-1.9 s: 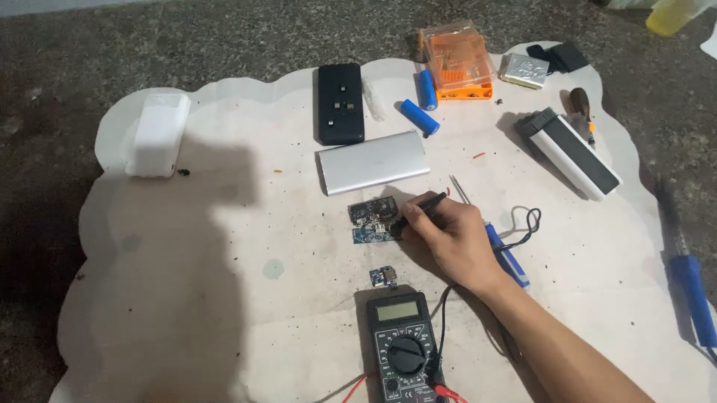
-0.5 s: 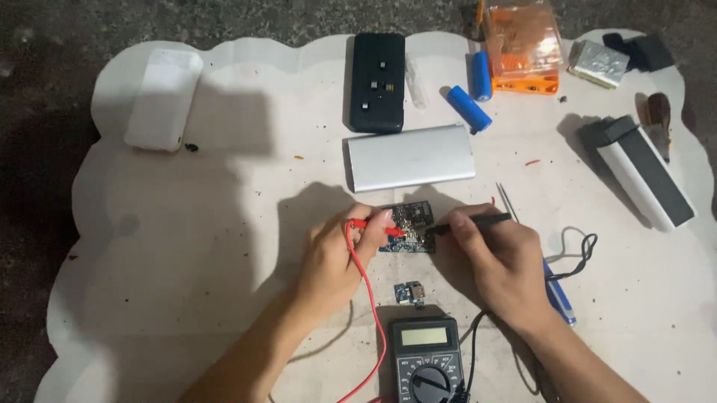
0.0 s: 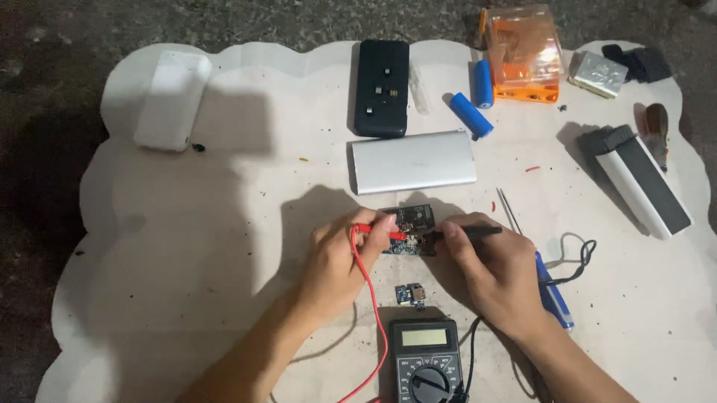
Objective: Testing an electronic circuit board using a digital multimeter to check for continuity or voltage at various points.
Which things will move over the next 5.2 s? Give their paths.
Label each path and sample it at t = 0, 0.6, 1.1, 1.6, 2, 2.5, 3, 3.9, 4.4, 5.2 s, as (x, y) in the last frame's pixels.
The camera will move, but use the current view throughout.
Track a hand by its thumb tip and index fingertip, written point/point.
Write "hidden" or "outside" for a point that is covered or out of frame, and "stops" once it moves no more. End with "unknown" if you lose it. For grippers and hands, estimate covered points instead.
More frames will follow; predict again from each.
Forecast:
red multimeter probe: (380, 232) (379, 233) (383, 241) (382, 248) (379, 248) (378, 244) (381, 240) (378, 241) (376, 237) (372, 230)
black multimeter probe: (465, 233) (467, 215) (466, 222) (461, 239) (459, 244) (473, 227) (475, 227) (549, 310) (515, 261) (483, 214)
long blue circuit board: (408, 245) (408, 245) (417, 250) (411, 262) (410, 262) (418, 253) (420, 253) (417, 255) (419, 252) (423, 250)
left hand: (390, 222)/(391, 229) (386, 222)/(390, 236) (391, 233)/(392, 243) (393, 243)/(392, 252) (391, 238)/(387, 252) (390, 232)/(392, 243) (392, 232)/(395, 239) (382, 227)/(390, 235) (386, 225)/(390, 238) (369, 213)/(389, 233)
right hand: (449, 225)/(440, 239) (446, 215)/(439, 230) (451, 213)/(437, 228) (442, 242)/(431, 252) (444, 243)/(432, 253) (457, 228)/(449, 236) (453, 223)/(444, 230) (522, 298)/(510, 330) unknown

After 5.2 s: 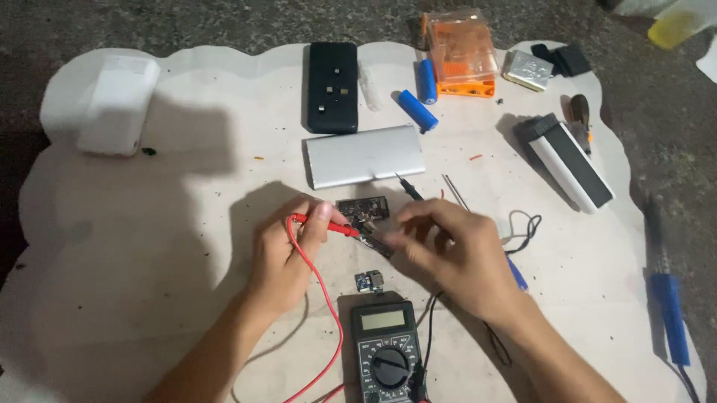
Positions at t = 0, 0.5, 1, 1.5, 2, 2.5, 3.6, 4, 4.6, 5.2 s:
red multimeter probe: (325, 224) (317, 222) (318, 222) (313, 216) (312, 216) (310, 216) (310, 215) (312, 214) (327, 221) (327, 219)
black multimeter probe: (417, 197) (405, 189) (405, 189) (405, 189) (405, 189) (405, 189) (405, 189) (448, 197) (423, 215) (427, 221)
left hand: (319, 208)/(342, 227) (312, 203)/(334, 223) (316, 203)/(334, 221) (307, 195)/(329, 214) (308, 195)/(330, 214) (303, 194)/(327, 213) (304, 193)/(326, 210) (306, 194)/(327, 210) (325, 205)/(340, 222) (328, 203)/(341, 218)
right hand: (391, 247)/(399, 223) (377, 253)/(382, 226) (384, 244)/(393, 217) (385, 227)/(389, 209) (384, 229)/(392, 204) (385, 247)/(393, 211) (384, 250)/(386, 219) (456, 185)/(427, 182) (419, 198)/(405, 218) (423, 203)/(412, 215)

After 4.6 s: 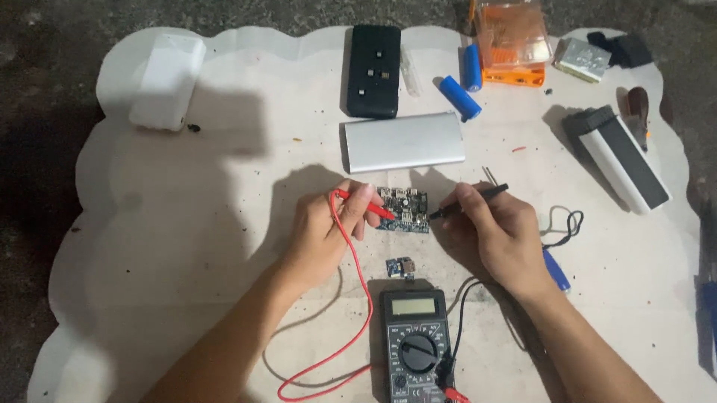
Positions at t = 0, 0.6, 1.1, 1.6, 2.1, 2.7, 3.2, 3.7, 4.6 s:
red multimeter probe: (365, 204) (365, 202) (361, 192) (364, 204) (363, 213) stops
black multimeter probe: (469, 201) (475, 209) (466, 210) (475, 229) (469, 226) (467, 225) (466, 219) stops
left hand: (365, 188)/(378, 206) (368, 186)/(379, 202) (365, 172)/(376, 192) (387, 204)/(382, 199) (387, 210)/(386, 210) (388, 214)/(388, 214) (386, 217)/(386, 222) (386, 212)/(379, 230) (383, 215)/(376, 231)
right hand: (460, 187)/(443, 207) (464, 192)/(451, 204) (453, 203)/(440, 194) (442, 222)/(440, 212) (446, 222)/(444, 214) (439, 226)/(438, 220) (436, 227)/(436, 220) (442, 226)/(442, 228) (440, 229)/(436, 224)

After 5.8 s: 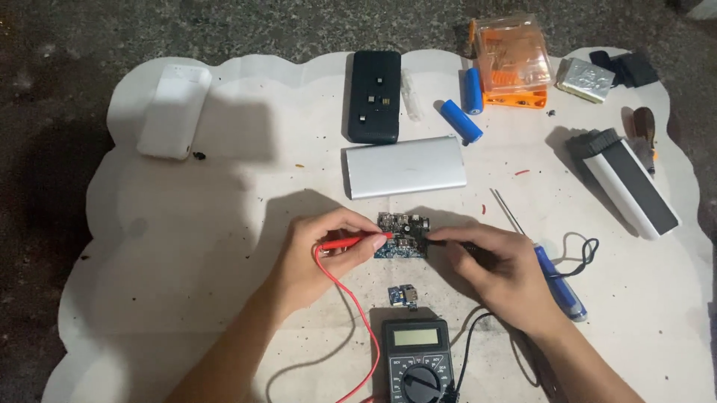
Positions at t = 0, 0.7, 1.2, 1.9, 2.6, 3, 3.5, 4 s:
red multimeter probe: (354, 241) (354, 236) (340, 227) (348, 225) (355, 107) (337, 265) (356, 239) (351, 243)
black multimeter probe: (468, 245) (465, 246) (457, 244) (452, 217) (447, 106) (469, 266) (470, 255) (467, 240)
left hand: (381, 242)/(381, 233) (378, 235)/(377, 237) (360, 216)/(358, 233) (366, 215)/(367, 226) (368, 92)/(368, 103) (362, 258)/(364, 254) (373, 229)/(376, 238) (368, 235)/(371, 243)
right hand: (446, 246)/(427, 231) (440, 251)/(434, 238) (438, 249)/(433, 237) (432, 218)/(415, 198) (443, 115)/(426, 98) (447, 262)/(426, 255) (458, 261)/(441, 253) (447, 241)/(433, 239)

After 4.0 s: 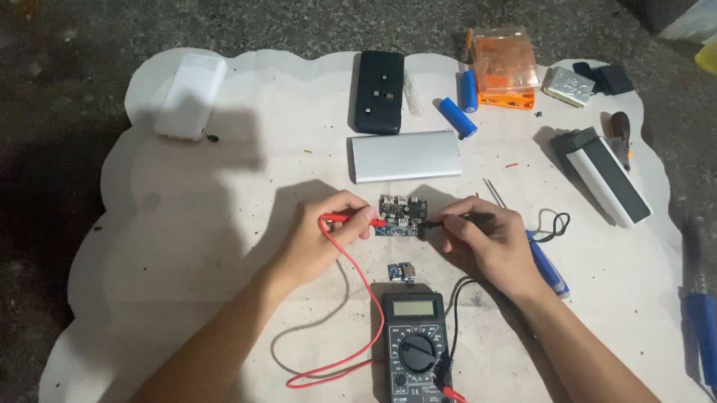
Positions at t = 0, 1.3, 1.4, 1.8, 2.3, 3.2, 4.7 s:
red multimeter probe: (355, 219) (364, 225) (362, 225) (363, 228) (366, 230) stops
black multimeter probe: (462, 219) (462, 222) (461, 222) (457, 224) (454, 226) stops
left hand: (372, 212)/(374, 220) (381, 218)/(382, 220) (382, 218)/(382, 219) (382, 222)/(382, 223) (384, 225)/(386, 222) (389, 233)/(386, 232) (386, 229)/(377, 236)

